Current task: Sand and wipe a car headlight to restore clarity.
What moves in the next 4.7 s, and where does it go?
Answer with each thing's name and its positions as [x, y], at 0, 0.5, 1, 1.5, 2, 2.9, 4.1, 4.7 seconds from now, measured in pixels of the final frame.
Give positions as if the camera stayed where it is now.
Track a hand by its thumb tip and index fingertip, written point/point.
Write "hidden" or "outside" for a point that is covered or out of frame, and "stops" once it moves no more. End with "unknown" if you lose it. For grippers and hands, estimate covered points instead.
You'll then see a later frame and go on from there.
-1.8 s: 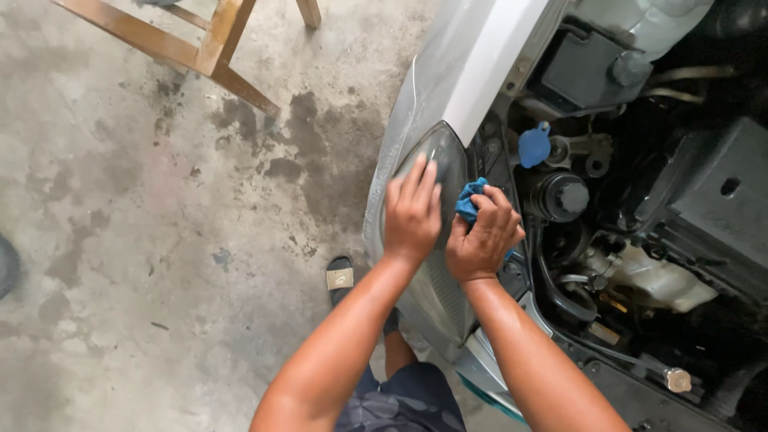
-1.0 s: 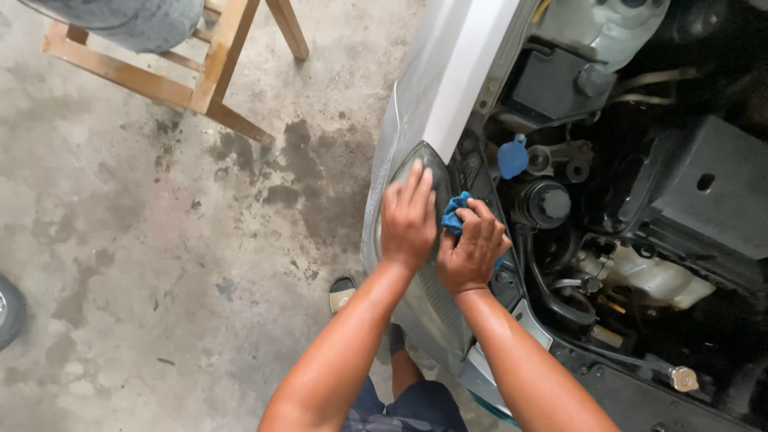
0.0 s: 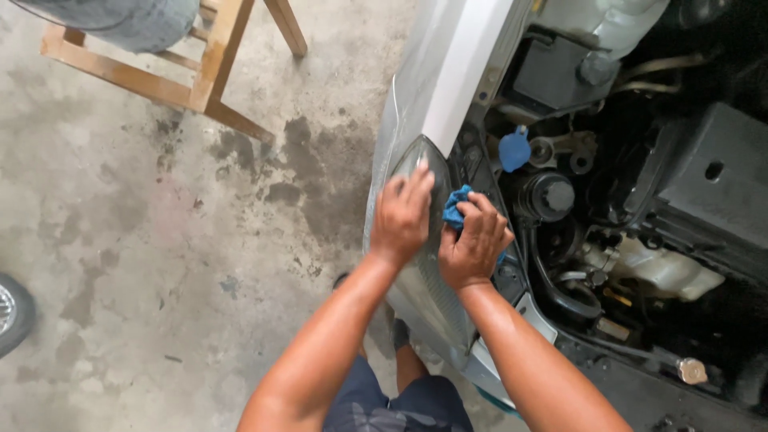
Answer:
left hand: [427, 197]/[430, 175] [421, 186]/[424, 156] [423, 177]/[427, 153] [426, 185]/[422, 160] [432, 199]/[429, 174] [426, 222]/[431, 196] [426, 188]/[423, 164] [424, 205]/[419, 181]

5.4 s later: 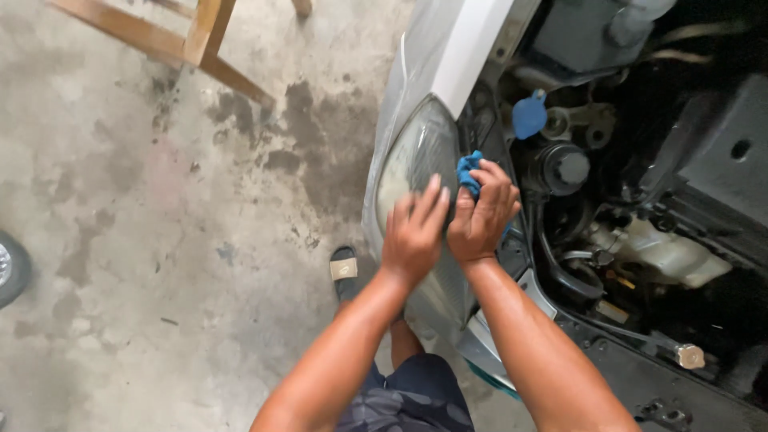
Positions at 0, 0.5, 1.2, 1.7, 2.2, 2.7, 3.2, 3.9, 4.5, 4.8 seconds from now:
blue cloth: [469, 174] [466, 175] [466, 167] [455, 165] [472, 148] stops
small dark sandpaper piece: [439, 199] [428, 236] [371, 231] [388, 213] [401, 178] [411, 144] [422, 131] [390, 164] [414, 126] [394, 158]
left hand: [437, 223]/[440, 197] [424, 259]/[423, 237] [372, 243]/[366, 224] [390, 225]/[383, 206] [402, 195]/[400, 175] [414, 156]/[412, 134] [419, 147]/[417, 129] [393, 168]/[391, 155] [409, 138]/[408, 122] [396, 163]/[393, 150]
right hand: [461, 191]/[469, 177] [460, 189]/[471, 173] [400, 204]/[395, 163] [454, 199]/[446, 167] [453, 166]/[485, 136] stops

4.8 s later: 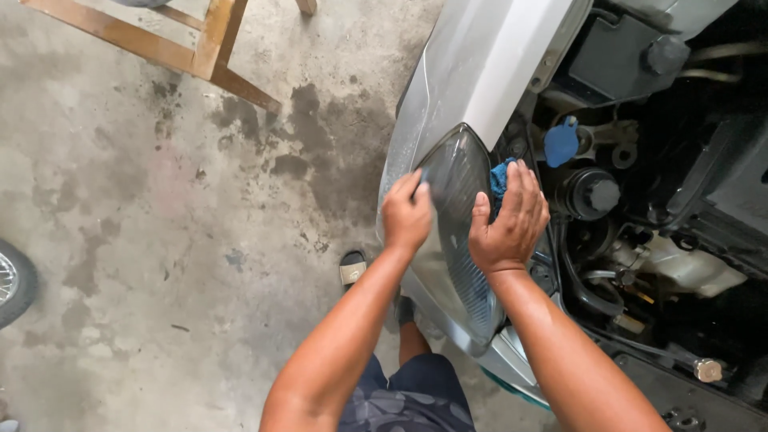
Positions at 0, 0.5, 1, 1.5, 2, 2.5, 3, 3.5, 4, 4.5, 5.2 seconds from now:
small dark sandpaper piece: [419, 182] [436, 164] [439, 173] [425, 175] [411, 188] [399, 219] [402, 207] [400, 224] [424, 212] [436, 188] [426, 213]
left hand: [421, 188]/[417, 174] [439, 173]/[432, 155] [434, 187]/[429, 169] [426, 187]/[422, 171] [413, 187]/[409, 172] [401, 224]/[395, 210] [409, 211]/[404, 194] [408, 230]/[404, 214] [433, 230]/[432, 208] [441, 204]/[439, 182] [426, 226]/[424, 203]

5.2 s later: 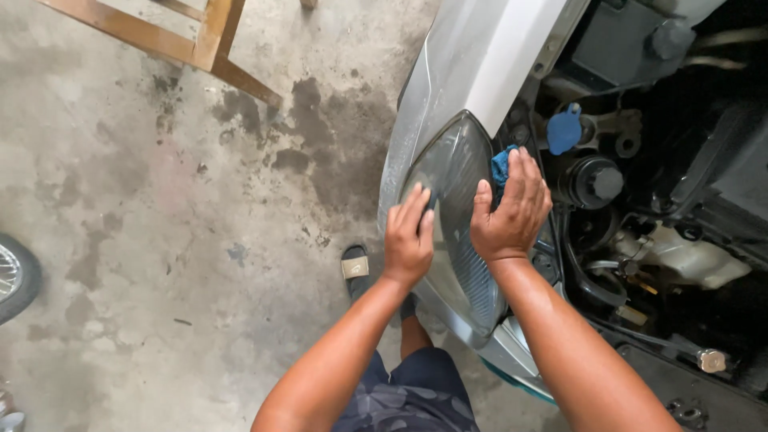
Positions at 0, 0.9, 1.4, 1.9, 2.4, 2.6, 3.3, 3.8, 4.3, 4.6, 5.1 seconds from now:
blue cloth: [502, 167] [502, 169] [500, 167] [498, 166] [493, 220] stops
small dark sandpaper piece: [428, 200] [423, 214] [434, 250] [436, 262] [430, 243] [453, 296] [457, 299] [470, 312] [470, 317] [440, 256] [448, 276]
left hand: [429, 214]/[427, 191] [423, 228]/[421, 206] [445, 267]/[437, 242] [452, 278]/[440, 256] [446, 257]/[433, 233] [467, 307]/[454, 288] [472, 310]/[458, 291] [480, 320]/[466, 302] [487, 330]/[474, 312] [456, 265]/[444, 248] [464, 285]/[451, 267]
right hand: [481, 187]/[516, 154] [483, 183]/[516, 151] [481, 184]/[515, 152] [481, 187]/[517, 153] [475, 251]/[499, 213] [475, 255]/[496, 218] [479, 264]/[476, 233] stops

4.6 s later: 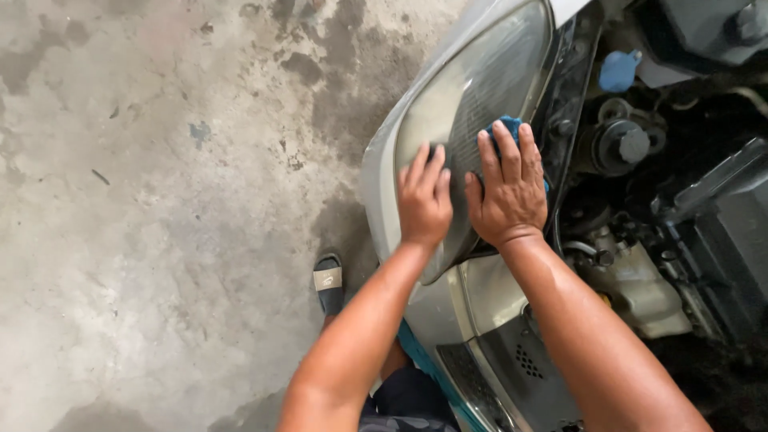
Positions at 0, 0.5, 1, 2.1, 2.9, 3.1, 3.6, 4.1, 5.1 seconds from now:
small dark sandpaper piece: [434, 156] [431, 184] [428, 171] [423, 209] [424, 116] [418, 199] [406, 140] [402, 145] [399, 219]
left hand: [446, 173]/[442, 149] [443, 200]/[439, 175] [438, 188]/[433, 161] [431, 224]/[423, 200] [421, 130]/[419, 107] [421, 217]/[415, 192] [407, 155]/[404, 134] [402, 154]/[398, 133] [406, 226]/[397, 207]

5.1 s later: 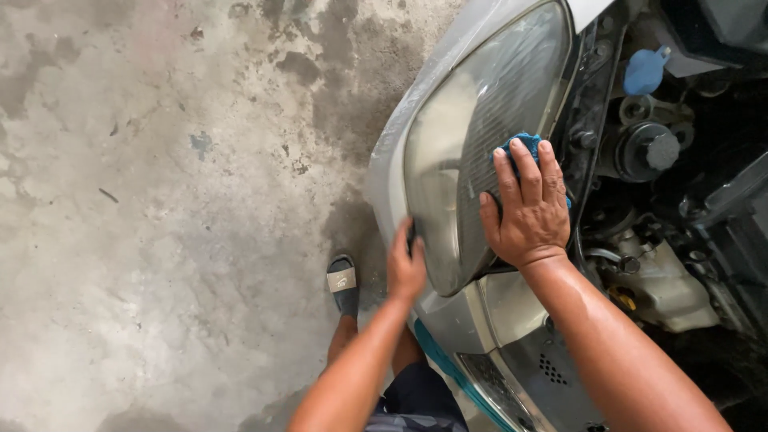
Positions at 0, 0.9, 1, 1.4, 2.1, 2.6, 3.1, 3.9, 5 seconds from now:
small dark sandpaper piece: [412, 232] [410, 174] [416, 198] [413, 153] [429, 152] [443, 124] [460, 112] [446, 232] [434, 156]
left hand: [419, 239]/[409, 219] [416, 190]/[409, 172] [419, 204]/[411, 185] [415, 165]/[409, 143] [428, 167]/[423, 140] [441, 141]/[439, 116] [457, 130]/[459, 103] [458, 253]/[456, 228] [437, 176]/[434, 148]

